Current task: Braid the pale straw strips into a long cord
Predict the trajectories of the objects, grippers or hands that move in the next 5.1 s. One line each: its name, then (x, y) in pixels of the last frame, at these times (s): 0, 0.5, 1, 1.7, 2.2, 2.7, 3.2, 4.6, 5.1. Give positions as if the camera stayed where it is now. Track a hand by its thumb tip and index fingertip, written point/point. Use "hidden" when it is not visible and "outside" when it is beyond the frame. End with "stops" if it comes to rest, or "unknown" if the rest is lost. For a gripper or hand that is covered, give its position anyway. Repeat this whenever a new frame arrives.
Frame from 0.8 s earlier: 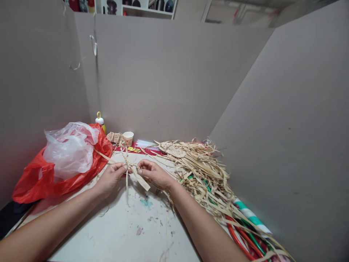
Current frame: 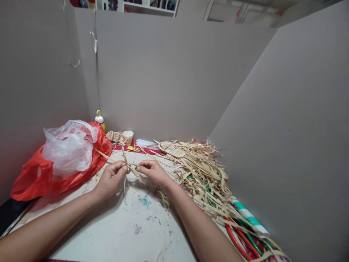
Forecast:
braided straw cord: (127, 162) (128, 162) (129, 160) (144, 150) (141, 157) (138, 165) (140, 158) (152, 146) (196, 113)
left hand: (128, 167)/(128, 174) (130, 166)/(130, 173) (127, 163)/(128, 168) (114, 153)/(114, 155) (127, 163)/(131, 165) (130, 170)/(134, 174) (133, 168)/(138, 170) (113, 157)/(110, 163) (112, 159)/(111, 164)
right hand: (136, 169)/(137, 172) (139, 168)/(138, 169) (138, 170)/(142, 175) (178, 145)/(180, 150) (153, 162)/(155, 167) (145, 167)/(148, 175) (150, 158)/(153, 165) (193, 143)/(185, 141) (277, 66)/(270, 77)

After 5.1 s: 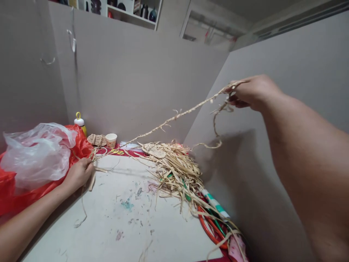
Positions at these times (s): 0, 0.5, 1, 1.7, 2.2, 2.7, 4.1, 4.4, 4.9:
braided straw cord: (172, 119) (175, 110) (195, 119) (135, 178) (121, 184) (122, 183) (121, 184) (110, 201) (105, 208)
small woven straw sandal: (156, 152) (156, 152) (156, 152) (156, 152) (156, 152) (156, 152) (140, 141) (122, 154) (111, 166)
left hand: (92, 165)/(91, 171) (91, 165)/(91, 170) (88, 162)/(88, 166) (93, 165)/(95, 167) (93, 168)/(96, 171) (94, 169)/(97, 172) stops
right hand: (228, 84)/(225, 92) (223, 72)/(238, 52) (264, 42)/(265, 35) (148, 167)/(130, 169) unknown

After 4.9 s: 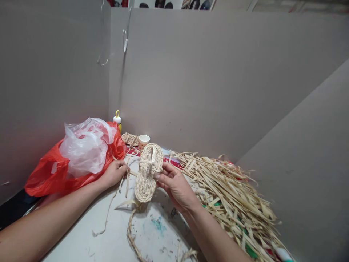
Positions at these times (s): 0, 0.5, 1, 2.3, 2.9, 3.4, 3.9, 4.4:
small woven straw sandal: (148, 172) (149, 171) (150, 170) (152, 168) (153, 169) (153, 168) (154, 168) (157, 166)
right hand: (154, 176)/(153, 164) (156, 174)/(163, 152) (157, 173)/(164, 152) (159, 170)/(157, 161) (159, 170)/(158, 161) (160, 170)/(158, 161) (161, 169)/(163, 155) (163, 167)/(167, 152)

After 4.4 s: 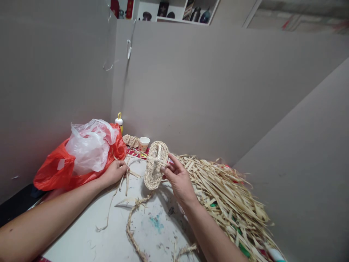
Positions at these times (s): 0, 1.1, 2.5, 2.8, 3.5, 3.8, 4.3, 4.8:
braided straw cord: (131, 213) (139, 233) (213, 120) (233, 143) (153, 170) (159, 168) (169, 165) (167, 174)
small woven straw sandal: (156, 165) (198, 163) stops
left hand: (128, 168)/(129, 171) (147, 185)/(151, 196) (130, 162)/(132, 166) (137, 170)/(137, 176) (143, 184)/(146, 193) (144, 189)/(147, 198) (149, 185)/(150, 193) (157, 190)/(157, 192)
right hand: (162, 167)/(167, 153) (159, 177)/(154, 162) (287, 122)/(273, 126) unknown

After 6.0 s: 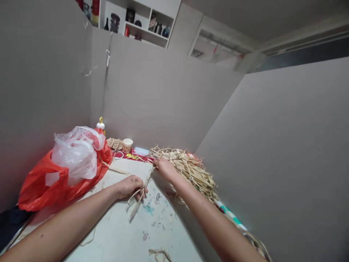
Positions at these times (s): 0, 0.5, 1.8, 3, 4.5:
braided straw cord: (151, 171) (153, 172) (152, 179) (152, 179) (161, 182)
left hand: (146, 188)/(145, 193) (150, 182)/(149, 188) (144, 186)/(141, 190) (146, 196)/(148, 196) (150, 204)/(147, 204)
right hand: (156, 170)/(152, 168) (157, 171)/(157, 170) (156, 175)/(159, 181) (152, 184)/(154, 184) (165, 169)/(170, 173)

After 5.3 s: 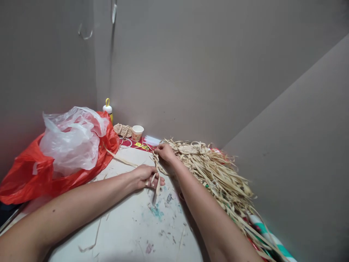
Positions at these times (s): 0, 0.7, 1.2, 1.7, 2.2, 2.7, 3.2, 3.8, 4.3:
braided straw cord: (155, 159) (158, 161) (160, 163) (159, 163) (158, 163) (158, 164) stops
left hand: (158, 174)/(158, 174) (158, 177)/(158, 178) (161, 177)/(161, 177) (164, 177)/(161, 181) (161, 178)/(159, 180) (159, 179)/(157, 184) (156, 177)/(156, 183) (155, 196)/(162, 196) (160, 175)/(159, 181)
right hand: (154, 147)/(155, 145) (167, 151)/(167, 155) (157, 179)/(161, 182) (158, 182)/(161, 180) (158, 178)/(161, 180) (158, 177)/(164, 180) (157, 178)/(160, 182) stops

